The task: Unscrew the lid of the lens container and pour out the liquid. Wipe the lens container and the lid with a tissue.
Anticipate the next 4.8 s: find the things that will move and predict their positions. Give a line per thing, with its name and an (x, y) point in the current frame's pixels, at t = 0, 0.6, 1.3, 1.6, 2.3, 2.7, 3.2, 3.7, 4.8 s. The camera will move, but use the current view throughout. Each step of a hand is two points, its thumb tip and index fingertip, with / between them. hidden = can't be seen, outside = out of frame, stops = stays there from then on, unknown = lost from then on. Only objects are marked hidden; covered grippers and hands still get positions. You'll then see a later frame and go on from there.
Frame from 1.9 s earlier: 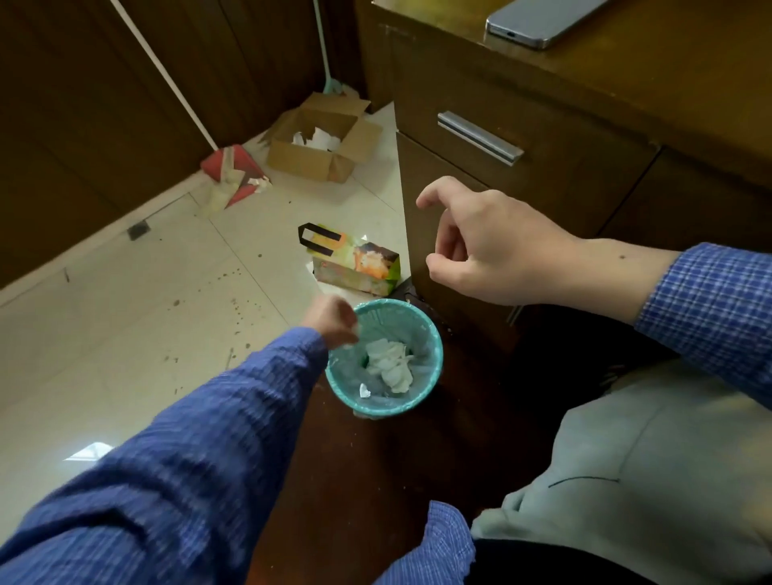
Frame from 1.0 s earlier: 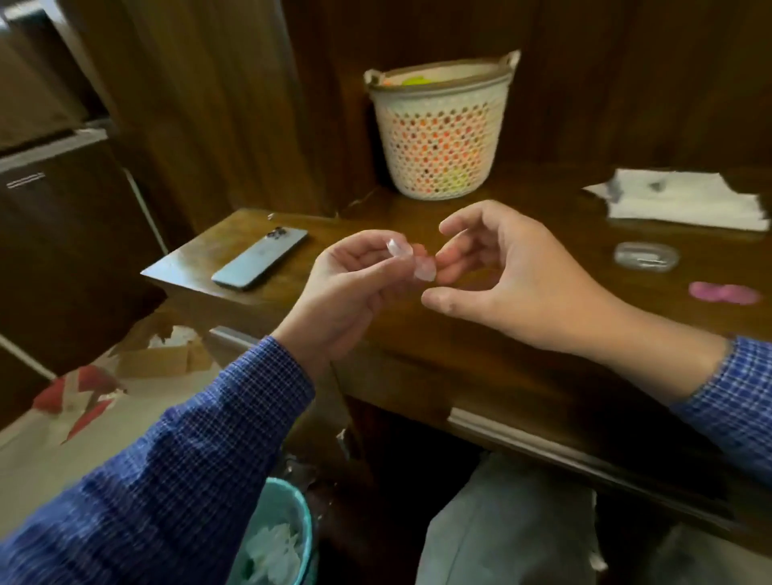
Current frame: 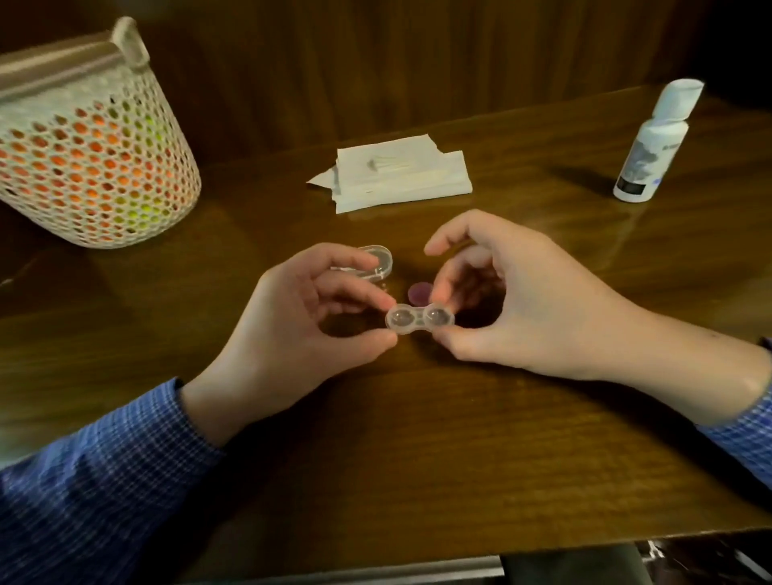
clear twin-well contact lens case: (419, 317) (413, 340) (413, 341) (413, 341) (413, 341) (413, 341) (410, 345) (400, 351) (387, 290)
small folded white tissue: (390, 163) (390, 163) (390, 163) (374, 157) (391, 142) (430, 250) (468, 320) (450, 351) (436, 300)
left hand: (399, 339)/(385, 264) (411, 356)/(403, 277) (330, 154)/(333, 146) (358, 169)/(365, 146) (370, 127)/(370, 122) (398, 246)/(401, 252) (417, 355)/(424, 333) (409, 360)/(410, 352) (390, 309)/(409, 287)
right hand: (429, 335)/(418, 250) (429, 356)/(414, 292) (438, 170)/(435, 161) (380, 160)/(377, 144) (381, 132)/(372, 149) (410, 250)/(412, 264) (449, 333)/(434, 322) (436, 360)/(410, 350) (410, 309)/(394, 304)

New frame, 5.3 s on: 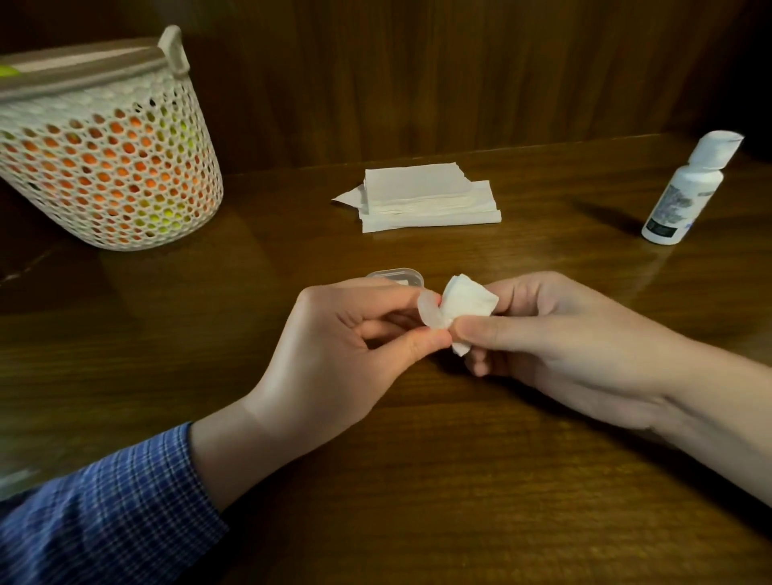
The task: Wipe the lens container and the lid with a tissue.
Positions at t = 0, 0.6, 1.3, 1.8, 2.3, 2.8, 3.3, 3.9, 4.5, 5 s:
clear twin-well contact lens case: (437, 317) (421, 328) (428, 343) (435, 344) (425, 316) (425, 320) (428, 335) (430, 326) (434, 335) (429, 316)
small folded white tissue: (467, 308) (468, 345) (474, 377) (468, 342) (482, 294) (465, 331) (464, 344) (491, 294) (474, 338) (471, 306)
left hand: (445, 330)/(453, 298) (427, 338)/(448, 356) (436, 355)/(461, 383) (443, 370)/(449, 354) (435, 325)/(456, 327) (434, 339)/(446, 319) (439, 362)/(458, 335) (445, 339)/(460, 336) (443, 361)/(447, 342) (434, 335)/(444, 314)
right hand: (452, 332)/(435, 348) (454, 354)/(431, 363) (460, 373)/(442, 382) (451, 374)/(450, 383) (469, 312)/(452, 315) (446, 337)/(416, 334) (452, 360)/(429, 371) (481, 314)/(464, 310) (449, 354)/(438, 373) (472, 310)/(436, 310)

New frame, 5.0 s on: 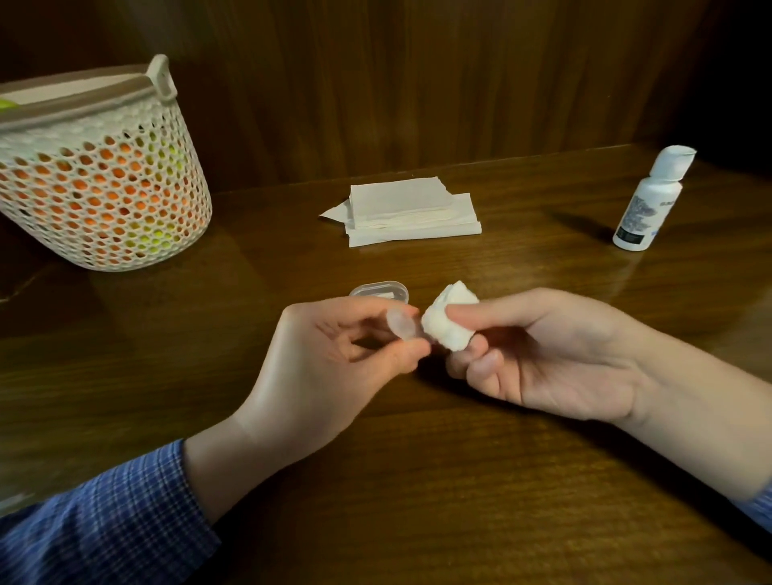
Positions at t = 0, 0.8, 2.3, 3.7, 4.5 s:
clear twin-well contact lens case: (411, 327) (409, 340) (395, 329) (408, 316) (410, 323)
small folded white tissue: (450, 316) (456, 365) (460, 300) (458, 301) (449, 324)
left hand: (417, 345)/(426, 324) (416, 329)/(434, 361) (414, 337)/(421, 318) (410, 329)/(453, 317) (409, 351)/(430, 330)
right hand: (450, 321)/(418, 321) (438, 361)/(406, 348) (442, 316)/(425, 314) (448, 319)/(436, 312) (433, 341)/(418, 349)

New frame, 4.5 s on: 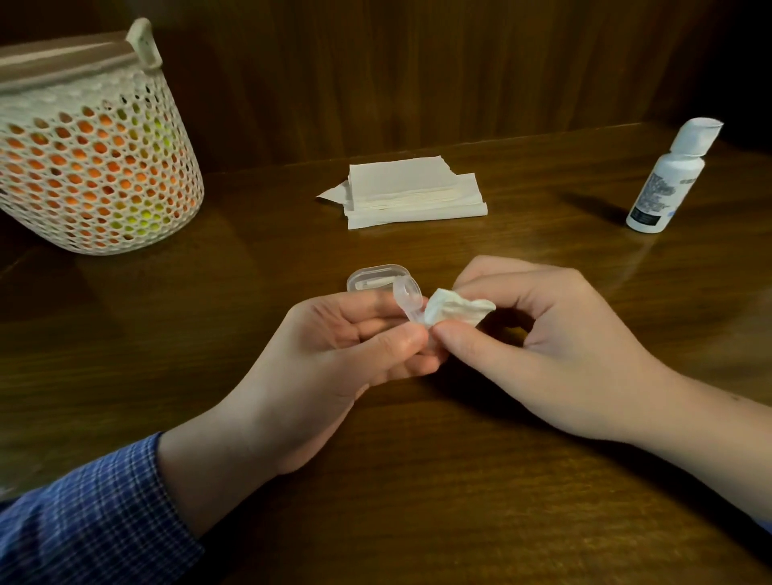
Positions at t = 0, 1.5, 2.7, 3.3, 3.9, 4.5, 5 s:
clear twin-well contact lens case: (414, 308) (421, 310) (227, 201) (241, 210) (362, 284) (398, 305) (413, 328)
small folded white tissue: (456, 309) (466, 339) (432, 302) (428, 310) (458, 254) (445, 272) (438, 302)
left hand: (412, 338)/(434, 315) (415, 335)/(444, 334) (309, 296)/(318, 282) (250, 209)/(229, 227) (356, 295)/(366, 275) (394, 313)/(409, 301) (408, 308)/(443, 325)
right hand: (438, 327)/(422, 336) (435, 347)/(419, 343) (429, 330)/(407, 323) (417, 335)/(401, 336) (438, 267)/(424, 266) (422, 293)/(407, 295) (423, 308)/(395, 305)

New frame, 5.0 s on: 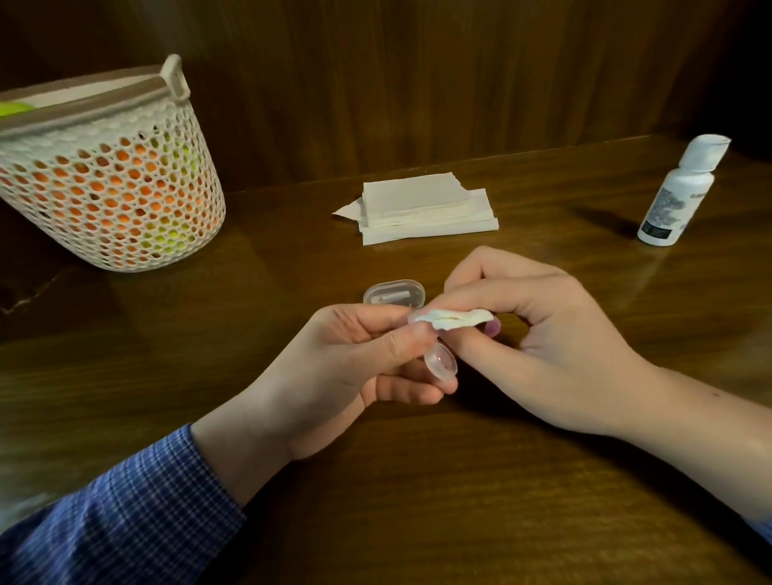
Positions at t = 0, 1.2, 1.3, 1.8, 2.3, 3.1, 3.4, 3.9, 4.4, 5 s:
clear twin-well contact lens case: (432, 345) (424, 327) (424, 331) (405, 339) (406, 332) (404, 331) (405, 336) (419, 367) (410, 325) (410, 317)
small folded white tissue: (454, 318) (457, 301) (459, 301) (472, 292) (467, 276) (473, 294) (462, 314) (459, 350) (456, 328) (464, 322)
left hand: (425, 324)/(458, 340) (426, 318)/(444, 289) (420, 321)/(439, 307) (419, 316)/(446, 325) (413, 312)/(446, 322) (408, 308)/(446, 318) (411, 314)/(448, 332) (424, 341)/(449, 352) (408, 309)/(433, 307) (416, 332)/(440, 318)
right hand: (439, 324)/(412, 321) (437, 315)/(413, 305) (437, 318)/(414, 316) (455, 310)/(442, 297) (450, 299)/(441, 296) (451, 308)/(459, 308) (445, 320)/(445, 316) (438, 363)/(417, 367) (434, 339)/(415, 329) (437, 331)/(418, 325)

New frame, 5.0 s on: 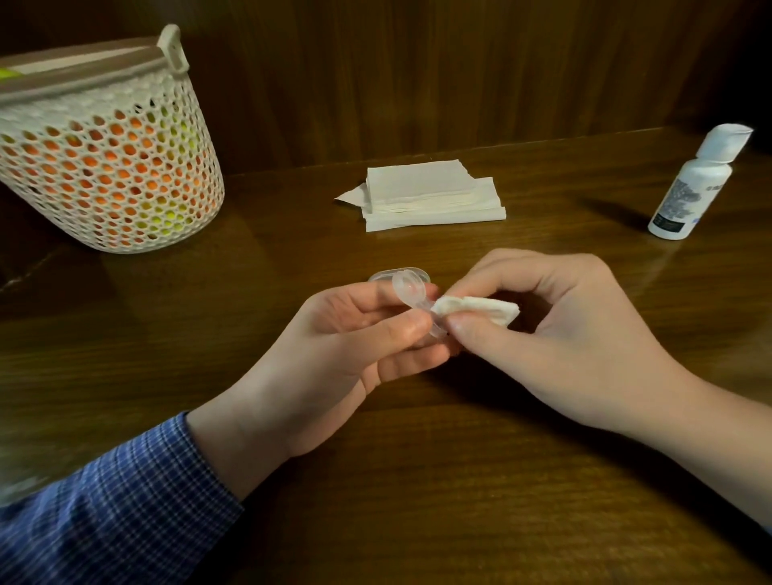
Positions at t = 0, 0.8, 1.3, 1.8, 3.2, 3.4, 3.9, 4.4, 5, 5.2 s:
clear twin-well contact lens case: (421, 303) (419, 310) (433, 337) (436, 305) (434, 346) (439, 323) (434, 341) (436, 324) (433, 330) (426, 319)
small folded white tissue: (475, 310) (465, 322) (474, 360) (477, 302) (468, 334) (473, 331) (464, 331) (466, 327) (478, 288) (473, 306)
left hand: (424, 320)/(449, 306) (431, 327)/(443, 324) (428, 329)/(466, 322) (441, 335)/(431, 274) (433, 353)/(444, 311) (440, 345)/(445, 292) (431, 343)/(452, 318) (437, 347)/(445, 295) (429, 332)/(460, 311) (424, 311)/(454, 298)
right hand: (447, 319)/(427, 312) (442, 341)/(431, 357) (439, 366)/(424, 357) (447, 303)/(431, 329) (449, 343)/(422, 342) (453, 338)/(423, 333) (456, 343)/(419, 335) (447, 339)/(413, 327) (471, 300)/(447, 297) (464, 316)/(438, 313)

